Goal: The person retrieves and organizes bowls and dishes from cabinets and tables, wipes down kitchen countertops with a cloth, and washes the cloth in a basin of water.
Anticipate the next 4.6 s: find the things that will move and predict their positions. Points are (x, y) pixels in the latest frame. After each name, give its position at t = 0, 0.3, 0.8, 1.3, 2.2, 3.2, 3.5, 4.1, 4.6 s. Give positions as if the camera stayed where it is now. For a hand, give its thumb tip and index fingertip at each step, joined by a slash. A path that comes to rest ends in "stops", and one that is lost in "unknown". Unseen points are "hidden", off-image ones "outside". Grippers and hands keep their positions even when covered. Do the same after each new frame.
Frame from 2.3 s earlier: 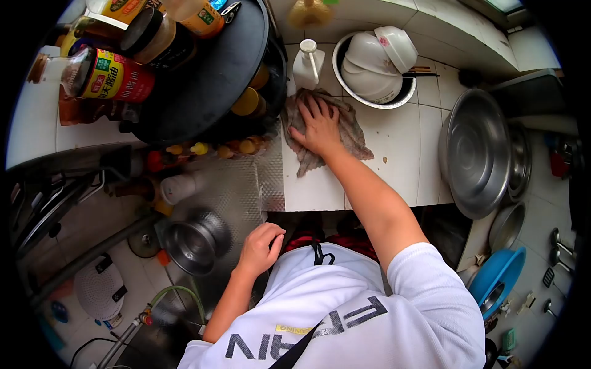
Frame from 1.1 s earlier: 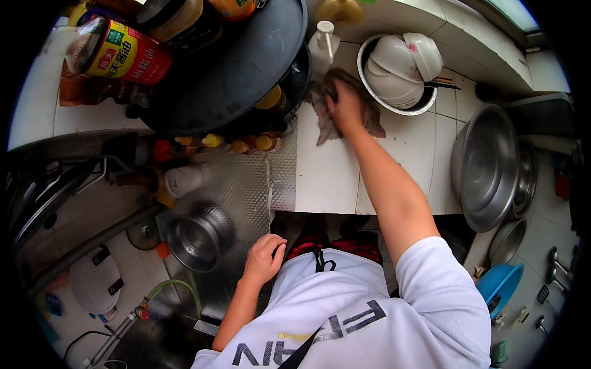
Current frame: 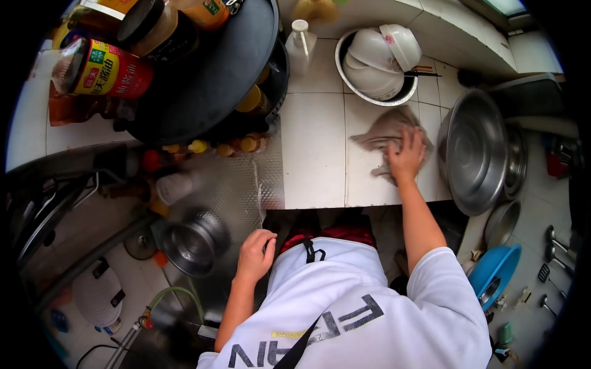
grey-brown cleaning cloth: (390, 138) (349, 150) (416, 167) (420, 192) (403, 195) (389, 257) (433, 295) (466, 334) (470, 311)
left hand: (273, 240)/(274, 237) (288, 234)/(289, 231) (302, 251)/(303, 249) (353, 284)/(355, 282) (314, 316)/(314, 314) (302, 316)/(303, 314) (365, 319)/(366, 317) (464, 304)/(464, 302) (518, 247)/(515, 240)
right hand: (391, 143)/(406, 126) (326, 157)/(333, 137) (411, 172)/(424, 160) (411, 196)/(430, 186) (396, 189)/(387, 182) (402, 254)/(397, 244) (441, 295)/(439, 285) (466, 334)/(470, 326) (471, 308)/(470, 305)

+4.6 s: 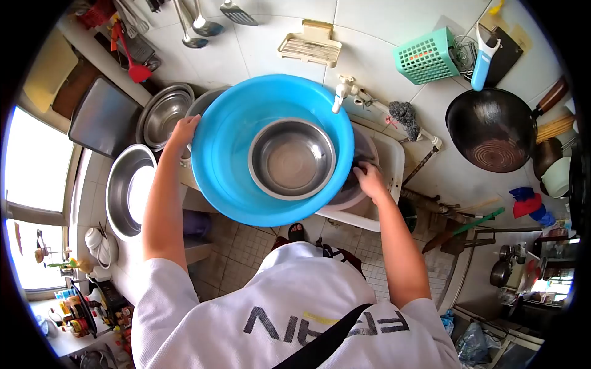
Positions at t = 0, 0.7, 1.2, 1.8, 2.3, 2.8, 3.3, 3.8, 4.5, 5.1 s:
small steel bowl: (292, 159) (308, 160) (303, 160) (288, 166) (279, 166) (284, 169) (262, 167) (265, 146) (296, 126) (296, 126)
left hand: (199, 116)/(200, 121) (202, 101)/(200, 108) (207, 100)/(200, 105) (215, 98)/(203, 101) (219, 97)/(208, 101) (219, 97)/(206, 101) (207, 104)/(205, 106) (211, 107)/(211, 111) (338, 204)/(334, 173) (364, 208)/(366, 193)
right hand: (355, 167)/(360, 162) (363, 168)/(364, 165) (350, 149)/(369, 142) (339, 158)/(368, 144) (339, 160)/(367, 145) (339, 160)/(366, 145) (357, 149)/(365, 147) (371, 156)/(371, 160) (361, 190)/(360, 179) (364, 185)/(363, 181)

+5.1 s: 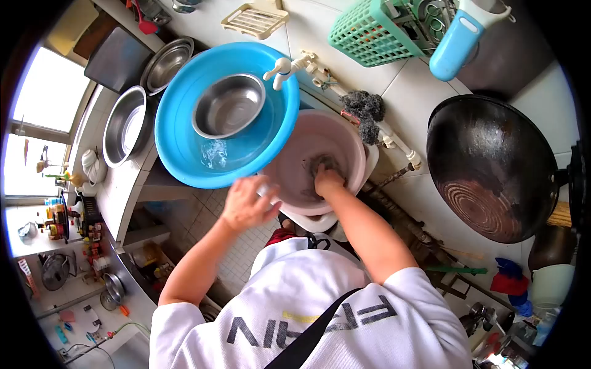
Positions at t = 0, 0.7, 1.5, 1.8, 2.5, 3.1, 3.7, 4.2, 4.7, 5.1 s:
grey-brown cleaning cloth: (325, 167) (312, 164) (317, 154) (314, 161) (311, 164) (317, 163) (322, 145) (323, 150) (320, 168) (318, 168)
left hand: (274, 199)/(275, 183) (300, 152)/(292, 148) (324, 150)/(314, 145) (311, 137)/(311, 134) (300, 134)/(303, 143) (304, 149)/(301, 149) (325, 147)/(323, 146) (337, 151)/(337, 158) (316, 154)/(314, 151) (309, 143)/(307, 139)
right hand: (320, 177)/(324, 173) (328, 163)/(335, 162) (321, 148)/(303, 153) (312, 145)/(308, 147) (330, 150)/(326, 155) (325, 150)/(324, 149) (328, 142)/(314, 143) (328, 144)/(313, 143) (326, 168)/(320, 176) (329, 157)/(323, 162)

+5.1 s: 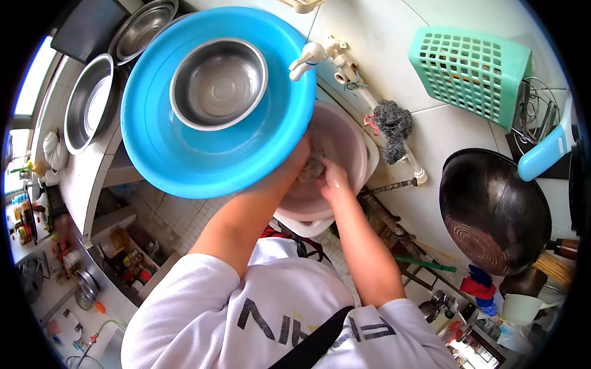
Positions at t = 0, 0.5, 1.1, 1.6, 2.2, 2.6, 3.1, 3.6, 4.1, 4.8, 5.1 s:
grey-brown cleaning cloth: (313, 166) (311, 152) (330, 153) (320, 163) (313, 155) (321, 143) (318, 147) (315, 165) (314, 162) (311, 158) (319, 146)
left hand: (305, 137)/(303, 131) (338, 152)/(335, 146) (336, 157)/(333, 160) (311, 149)/(305, 145) (306, 141)/(300, 139) (332, 152)/(327, 149) (330, 151)/(331, 155) (310, 153)/(305, 146) (299, 137)/(290, 130) (303, 138)/(297, 134) (334, 156)/(329, 155)
right hand: (326, 155)/(318, 159) (334, 145)/(319, 141) (324, 144)/(310, 142) (327, 167)/(320, 171) (330, 159)/(322, 165) (332, 145)/(318, 144) (336, 142)/(318, 139) (322, 164)/(311, 164) (335, 157)/(336, 157) (334, 157)/(326, 159) (340, 146)/(321, 141)

